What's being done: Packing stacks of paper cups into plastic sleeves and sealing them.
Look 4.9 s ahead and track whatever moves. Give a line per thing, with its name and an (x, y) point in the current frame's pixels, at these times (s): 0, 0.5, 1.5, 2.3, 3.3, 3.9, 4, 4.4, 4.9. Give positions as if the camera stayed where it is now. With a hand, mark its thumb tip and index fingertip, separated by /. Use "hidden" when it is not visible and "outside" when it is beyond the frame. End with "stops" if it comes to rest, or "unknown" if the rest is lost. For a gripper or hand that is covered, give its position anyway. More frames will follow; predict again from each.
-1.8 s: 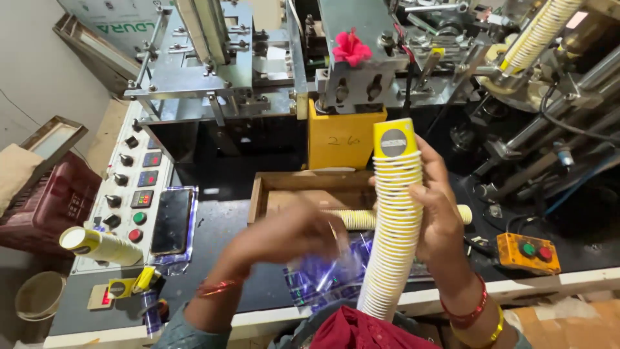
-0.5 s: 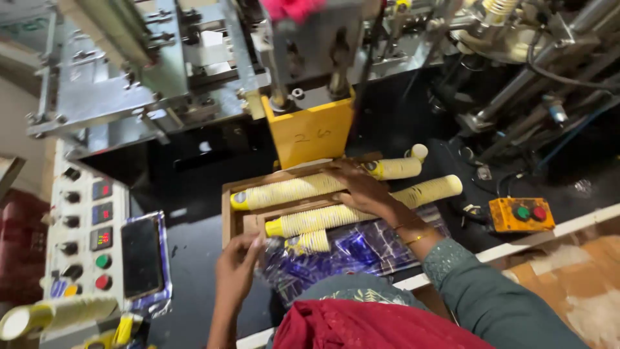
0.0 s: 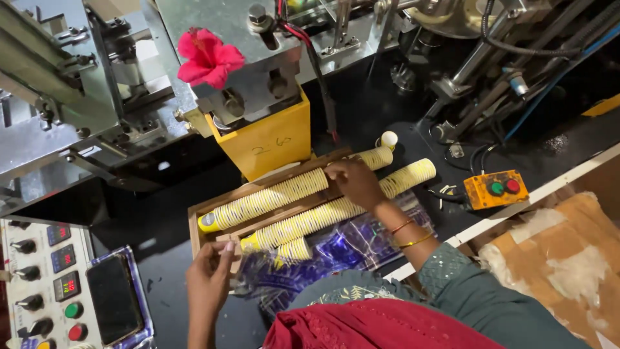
long stack of yellow paper cups: (266, 200) (269, 208) (301, 319) (288, 309) (316, 338) (320, 303) (316, 305) (315, 313) outside
clear plastic sleeve with purple print: (257, 271) (245, 266) (210, 212) (286, 303) (322, 346) (318, 323) (320, 321) (317, 322) outside
left hand: (230, 246)/(231, 247) (230, 238)/(218, 221) (157, 192)/(160, 187) outside/(328, 348) (292, 338)/(277, 290) (298, 343)/(304, 310) (303, 347)/(315, 338) (298, 317)/(306, 285) outside
right hand: (337, 174)/(328, 170) (320, 206)/(316, 184) (263, 291)/(234, 226) (396, 336)/(351, 306) (357, 322)/(362, 320) (368, 288)/(365, 278) (371, 281)/(361, 267) outside (326, 331)/(319, 321)

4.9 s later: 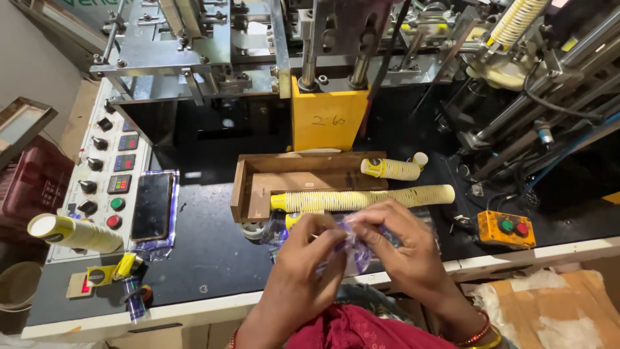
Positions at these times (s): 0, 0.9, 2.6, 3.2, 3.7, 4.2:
short stack of yellow paper cups: (390, 169) (390, 169) (390, 169) (390, 169) (389, 183) (383, 176)
single paper cup: (419, 159) (419, 159) hidden (418, 164) (417, 174) (417, 185)
left hand: (347, 258)/(346, 240) (339, 231)/(349, 237) (172, 281)/(158, 280) (284, 230)/(276, 213) (287, 231)/(279, 220) (286, 230)/(280, 222)
right hand: (356, 233)/(353, 224) (354, 246)/(361, 226) unknown

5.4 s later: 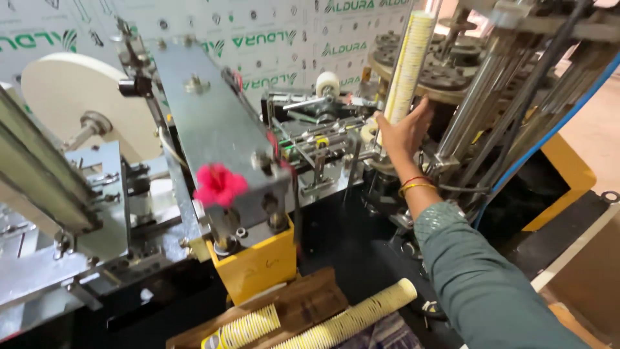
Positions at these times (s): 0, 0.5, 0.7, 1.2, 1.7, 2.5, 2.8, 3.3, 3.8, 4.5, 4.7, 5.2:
long stack of yellow paper cups: (408, 73) (431, 2) (415, 67) (377, 228) (282, 314) (275, 323) (263, 325) (265, 326) (255, 329) stops
right hand: (377, 114)/(426, 95) outside unknown

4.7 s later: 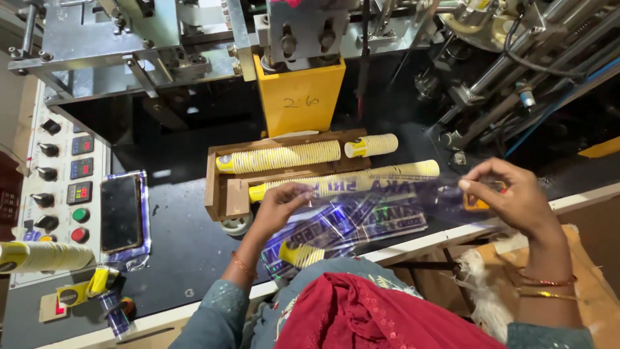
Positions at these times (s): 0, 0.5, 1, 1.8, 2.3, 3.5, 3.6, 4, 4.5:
stubby stack of yellow paper cups: (301, 255) (299, 263) (271, 215) stops
clear plastic sleeve with purple print: (386, 186) (407, 223) (399, 228) (393, 219) (394, 218) (353, 229) (352, 231) (357, 235) (354, 228)
left hand: (308, 196)/(311, 194) (293, 270)/(305, 248) (348, 247)/(335, 191) (297, 209)/(299, 205) (289, 205)/(292, 213) (340, 225)/(340, 212) (342, 229)/(343, 227) (349, 239)/(335, 251) (346, 232)/(326, 246)
right hand: (463, 187)/(467, 183) (449, 210)/(451, 206) (407, 214)/(407, 208) (483, 222)/(480, 215) (507, 221)/(504, 210) (364, 220)/(356, 210) (361, 220)/(353, 209) (361, 219)/(354, 208) (357, 209)/(354, 194)

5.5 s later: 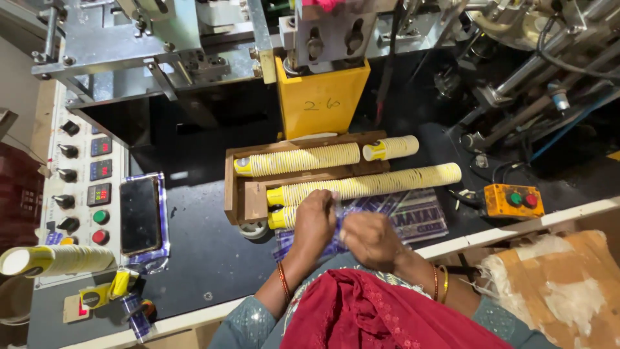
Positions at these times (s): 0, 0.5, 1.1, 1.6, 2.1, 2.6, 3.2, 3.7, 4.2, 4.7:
long stack of yellow paper cups: (297, 160) (296, 157) (355, 212) (339, 232) (329, 236) (342, 225) (331, 237) (279, 282) (360, 214) (355, 219)
clear plastic sleeve with purple print: (337, 221) (279, 217) (296, 210) (297, 81) (317, 127) (308, 133) (332, 227) (281, 269) (353, 219) (353, 230)
left hand: (333, 195)/(329, 198) (257, 172)/(250, 171) (315, 168)/(312, 167) (283, 65)/(291, 61) (304, 169)/(298, 161) (317, 166)/(311, 162) (348, 314)/(346, 304) (443, 308)/(426, 288) (329, 215)/(308, 195) (312, 236)/(316, 229)
right hand: (346, 232)/(356, 237) (346, 159)/(355, 154) (329, 159)/(327, 126) (317, 178)/(297, 127) (348, 187)/(319, 178) (333, 142)/(313, 145) (386, 277)/(380, 270) (369, 260)/(361, 235) (388, 195)/(389, 202) (404, 196)/(405, 193)

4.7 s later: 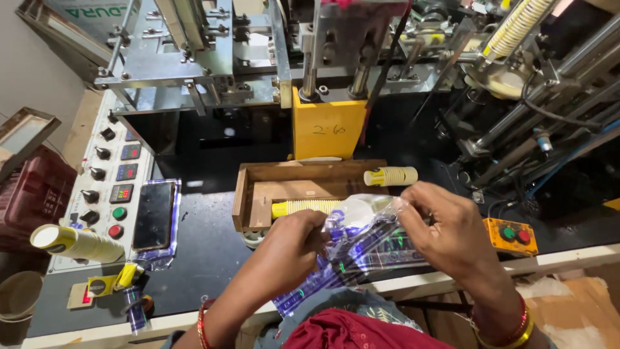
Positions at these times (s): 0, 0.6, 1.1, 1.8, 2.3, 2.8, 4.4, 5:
long stack of yellow paper cups: (358, 215) (375, 220) (397, 244) (363, 251) (354, 246) (357, 243) outside hidden
clear plastic sleeve with purple print: (356, 231) (379, 227) (398, 236) (367, 243) (354, 236) (359, 238) outside hidden
left hand: (321, 233)/(325, 228) (355, 242)/(363, 240) (396, 246)/(404, 246) (361, 233)/(376, 210) (347, 223)/(349, 237) (348, 232)/(355, 228) outside (253, 258)/(244, 250)
right hand: (401, 204)/(403, 203) (434, 197)/(431, 189) (407, 228)/(403, 214) (383, 214)/(375, 202) (368, 235)/(372, 227) (379, 232)/(383, 247) (339, 146)/(338, 141) (322, 216)/(325, 204)

